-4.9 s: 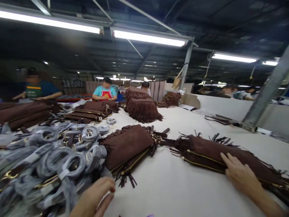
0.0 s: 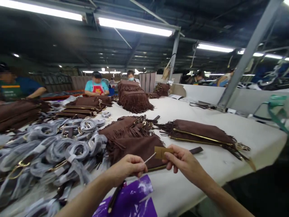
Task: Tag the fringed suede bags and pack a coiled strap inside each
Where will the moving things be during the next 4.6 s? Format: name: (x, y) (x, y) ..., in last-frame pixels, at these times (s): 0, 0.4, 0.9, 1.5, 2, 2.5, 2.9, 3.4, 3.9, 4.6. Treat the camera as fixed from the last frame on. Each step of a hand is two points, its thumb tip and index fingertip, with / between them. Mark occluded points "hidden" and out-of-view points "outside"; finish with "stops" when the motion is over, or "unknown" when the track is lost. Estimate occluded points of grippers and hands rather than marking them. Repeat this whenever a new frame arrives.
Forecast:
brown paper hang tag: (163, 153) (191, 185) (198, 189) (208, 193) hidden hidden hidden (188, 167) (181, 161) (182, 161)
left hand: (148, 167)/(145, 173) (163, 179)/(164, 183) (178, 164)/(179, 169) (168, 152)/(172, 153) (167, 151)/(172, 148) (168, 153)/(174, 151) (167, 152)/(172, 153) (163, 142)/(166, 140) (165, 147)/(167, 149) (167, 147)/(169, 151)
right hand: (164, 153)/(165, 158) (197, 184)/(194, 180) (185, 173)/(185, 180) (178, 154)/(175, 153) (173, 152)/(172, 155) (173, 153)/(171, 156) (172, 153)/(169, 156) (171, 148)/(168, 149) (168, 142)/(169, 147) (168, 143)/(169, 149)

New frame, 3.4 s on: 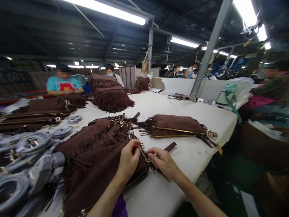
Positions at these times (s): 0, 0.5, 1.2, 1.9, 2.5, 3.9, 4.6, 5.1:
brown paper hang tag: (166, 175) (159, 168) (160, 168) (161, 169) (154, 159) hidden hidden hidden
left hand: (138, 149)/(142, 146) (142, 154)/(144, 155) (144, 153)/(147, 157) (139, 154)/(139, 154) (142, 157)/(142, 156) (130, 198)/(137, 189) unknown
right hand: (148, 155)/(145, 156) (144, 148)/(147, 153) (144, 149)/(146, 154) (152, 158)/(150, 157) (156, 158)/(153, 157) unknown

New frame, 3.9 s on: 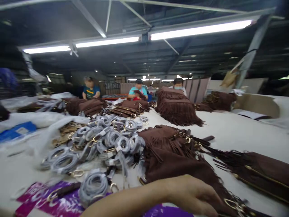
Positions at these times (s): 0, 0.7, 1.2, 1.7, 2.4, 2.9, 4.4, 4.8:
thin plastic tag fastener: hidden hidden hidden (84, 163) (80, 158) (84, 153) (146, 206) hidden
left hand: (214, 214)/(226, 215) (50, 182)/(56, 182) (80, 173)/(88, 170) (80, 173)/(87, 171) (82, 173)/(87, 173) (81, 174)/(85, 172) (141, 202)/(145, 205) outside

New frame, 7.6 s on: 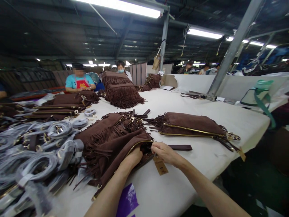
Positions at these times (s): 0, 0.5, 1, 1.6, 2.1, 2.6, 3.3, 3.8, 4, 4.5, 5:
brown fringed suede bag: (121, 151) (120, 151) (120, 150) (120, 149) (119, 150) (119, 150) (119, 147) (123, 151) (124, 153) (124, 156) (129, 144)
plastic-wrapped coiled strap: (37, 167) (37, 167) (37, 167) (37, 167) (37, 167) (37, 167) (37, 167) (37, 167) (37, 167) (43, 187) (97, 171)
right hand: (153, 148)/(154, 154) (153, 146)/(154, 152) (153, 148)/(155, 153) (154, 148)/(156, 153) (153, 151)/(155, 155) (151, 151)/(151, 155) (146, 148)/(143, 147) (144, 154)/(143, 152) (145, 156)/(144, 153) (143, 154)/(143, 154) (147, 148)/(147, 153)

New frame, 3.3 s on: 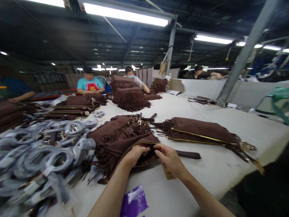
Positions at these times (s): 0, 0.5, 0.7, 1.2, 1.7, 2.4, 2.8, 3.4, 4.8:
brown fringed suede bag: (131, 148) (135, 152) (137, 153) (135, 157) (141, 145) (138, 144) (140, 143) (140, 144) (136, 144)
plastic-wrapped coiled strap: (58, 161) (58, 161) (58, 161) (66, 177) (111, 168) (111, 168) (111, 166) (109, 166) (118, 166)
left hand: (152, 150)/(156, 146) (155, 159)/(155, 157) (144, 180)/(152, 173) (76, 162)/(78, 169) (139, 148)/(141, 153) (134, 155)/(140, 147) (135, 155)/(142, 145) (141, 155)/(142, 156) (150, 147)/(153, 145)
right hand: (157, 151)/(154, 149) (156, 157)/(154, 155) (156, 158)/(155, 156) (155, 156)/(154, 156) (159, 150)/(159, 155) (159, 149)/(156, 150) (156, 156)/(154, 155) (157, 155)/(158, 158) (156, 149)/(159, 151)

